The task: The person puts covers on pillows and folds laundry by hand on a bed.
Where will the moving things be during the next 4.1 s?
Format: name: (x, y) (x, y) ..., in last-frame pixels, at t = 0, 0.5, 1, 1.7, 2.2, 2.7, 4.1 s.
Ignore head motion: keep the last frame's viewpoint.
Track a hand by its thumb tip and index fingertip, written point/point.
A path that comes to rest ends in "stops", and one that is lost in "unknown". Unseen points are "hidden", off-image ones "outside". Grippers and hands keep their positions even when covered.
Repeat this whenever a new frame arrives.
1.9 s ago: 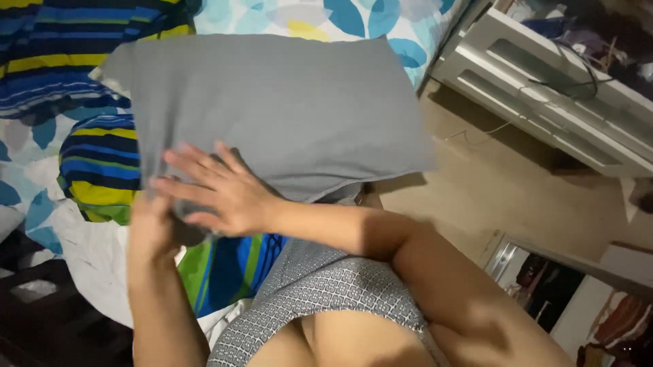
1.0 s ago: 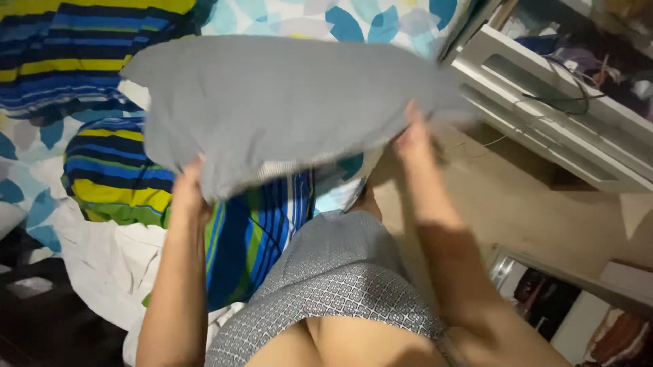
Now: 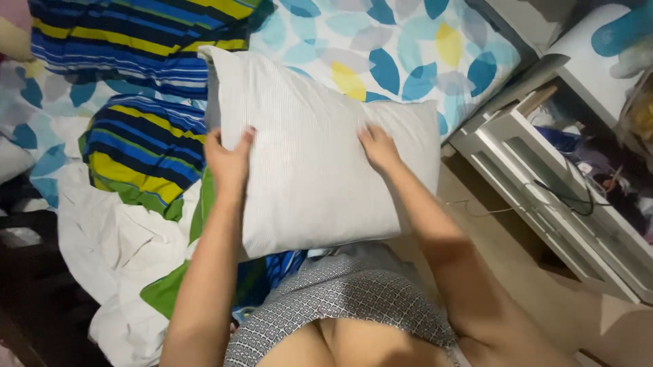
gray and white pinstriped pillow: (318, 163) (309, 160) (322, 152) (311, 154) (304, 160) (313, 162) (290, 162)
left hand: (252, 132)/(228, 128) (198, 112)/(206, 122) (219, 91)/(219, 94) (234, 142)/(237, 147) (217, 182)/(217, 167) (239, 201)/(243, 200) (170, 208)/(187, 199)
right hand: (356, 130)/(362, 117) (341, 137)/(339, 114) (250, 90)/(249, 44) (283, 107)/(278, 80) (406, 123)/(414, 117) (367, 178)/(382, 158) (333, 195)/(349, 174)

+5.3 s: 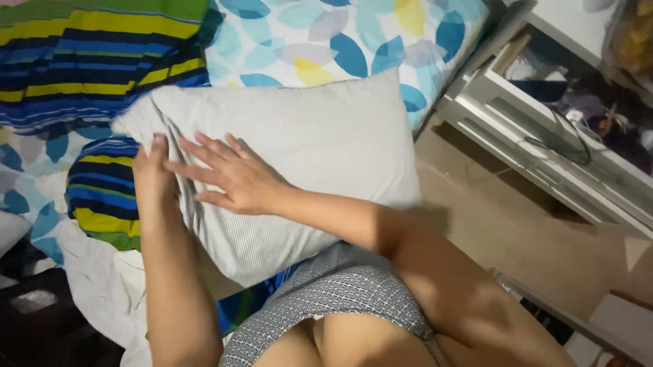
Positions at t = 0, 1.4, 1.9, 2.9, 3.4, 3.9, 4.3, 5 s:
left hand: (150, 139)/(154, 132) (293, 100)/(279, 79) (192, 114)/(164, 104) (276, 210)/(263, 180) (304, 213)/(288, 182) (179, 219)/(145, 208) (261, 248)/(257, 228) (260, 225)/(249, 202)
right hand: (219, 189)/(200, 158) (252, 134)/(239, 113) (360, 95)/(360, 78) (320, 183)/(318, 154) (264, 197)/(263, 171) (383, 179)/(395, 160) (344, 212)/(343, 195) (391, 178)/(397, 162)

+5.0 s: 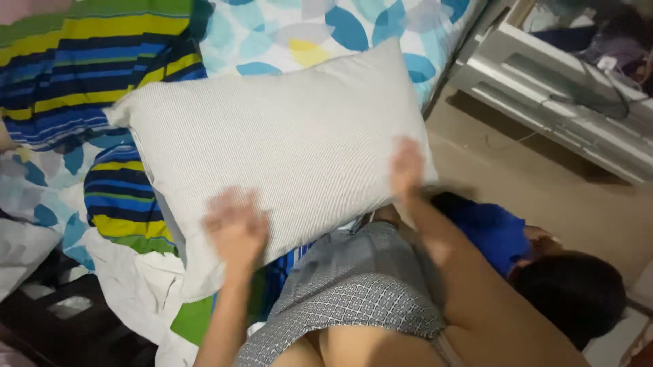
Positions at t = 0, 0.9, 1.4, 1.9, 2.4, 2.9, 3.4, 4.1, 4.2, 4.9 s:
gray and white pinstriped pillow: (276, 158) (276, 158) (286, 155) (270, 37) (255, 142) (248, 147) (259, 148) outside outside outside
left hand: (260, 214)/(247, 192) (239, 95)/(216, 88) (168, 137)/(150, 155) (98, 71)/(110, 84) (137, 180)/(124, 174) (213, 171)/(180, 154) (169, 219)/(182, 223) outside outside outside
right hand: (394, 154)/(399, 138) (309, 91)/(308, 80) (390, 67)/(389, 57) outside (402, 103)/(407, 84) (340, 137)/(341, 116) (408, 142)/(391, 140) outside outside outside

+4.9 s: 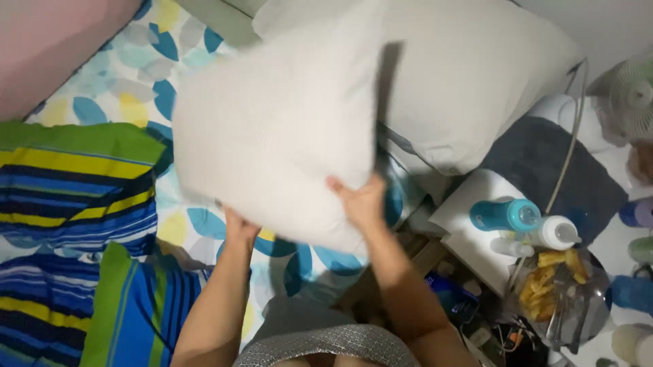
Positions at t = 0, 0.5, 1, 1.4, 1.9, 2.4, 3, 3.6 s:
gray and white pinstriped pillow: (281, 127) (517, 51) (416, 37) hidden hidden hidden hidden hidden
blue, green and yellow striped pillow: (143, 311) (143, 311) (143, 311) (143, 311) outside outside outside outside
left hand: (230, 183)/(249, 171) (363, 57)/(372, 73) (254, 147)/(265, 146) (135, 325)/(150, 307) outside outside outside outside
right hand: (331, 181)/(345, 166) (553, 96)/(614, 81) (332, 158)/(339, 128) (190, 265)/(171, 241) (157, 355)/(138, 334) outside outside outside

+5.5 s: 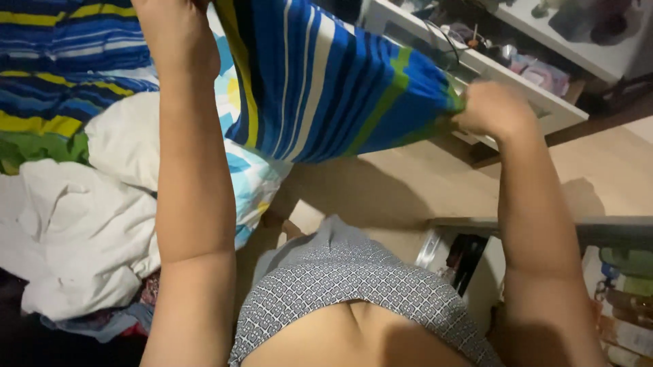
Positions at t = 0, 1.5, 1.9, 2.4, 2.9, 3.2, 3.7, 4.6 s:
blue, green and yellow striped pillow: (326, 87) (289, 192) (284, 202) (293, 202) (346, 202) (377, 199) (246, 153) (98, 184)
left hand: outside (166, 203)/(172, 200) (260, 173)/(266, 169) (314, 226)/(288, 180) (345, 160)/(354, 153) (371, 138)/(380, 132) (63, 90)/(82, 77) (25, 285)/(26, 286)
right hand: (451, 128)/(474, 113) (377, 163)/(373, 156) (301, 215)/(295, 176) (291, 183)/(293, 179) (415, 228)/(422, 177) (454, 226)/(450, 224) (250, 282)/(224, 244) (5, 313)/outside

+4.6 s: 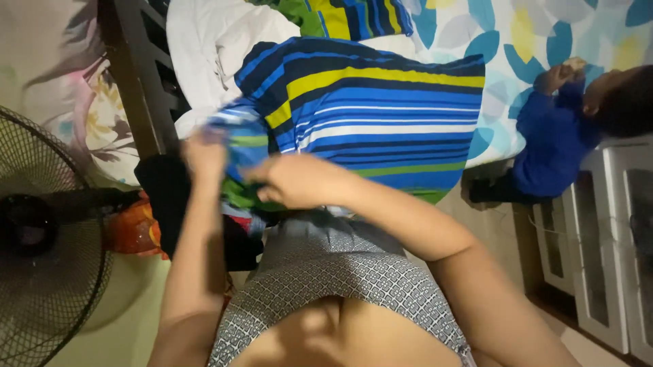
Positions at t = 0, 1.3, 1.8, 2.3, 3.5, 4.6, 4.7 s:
blue, green and yellow striped pillow: (362, 122) (339, 129) (336, 132) (336, 129) (352, 136) (320, 137) (315, 142)
left hand: (218, 131)/(217, 131) (186, 95)/(196, 91) (196, 114)/(202, 107) (200, 117)/(206, 112) (261, 193)/(251, 186) (227, 139)/(220, 137) (211, 135)/(209, 131)
right hand: (260, 200)/(242, 177) (257, 160)/(255, 112) (438, 110)/(456, 101) (431, 132)/(443, 120) (402, 192)/(387, 194) (343, 116)/(347, 99) (315, 132)/(324, 106)

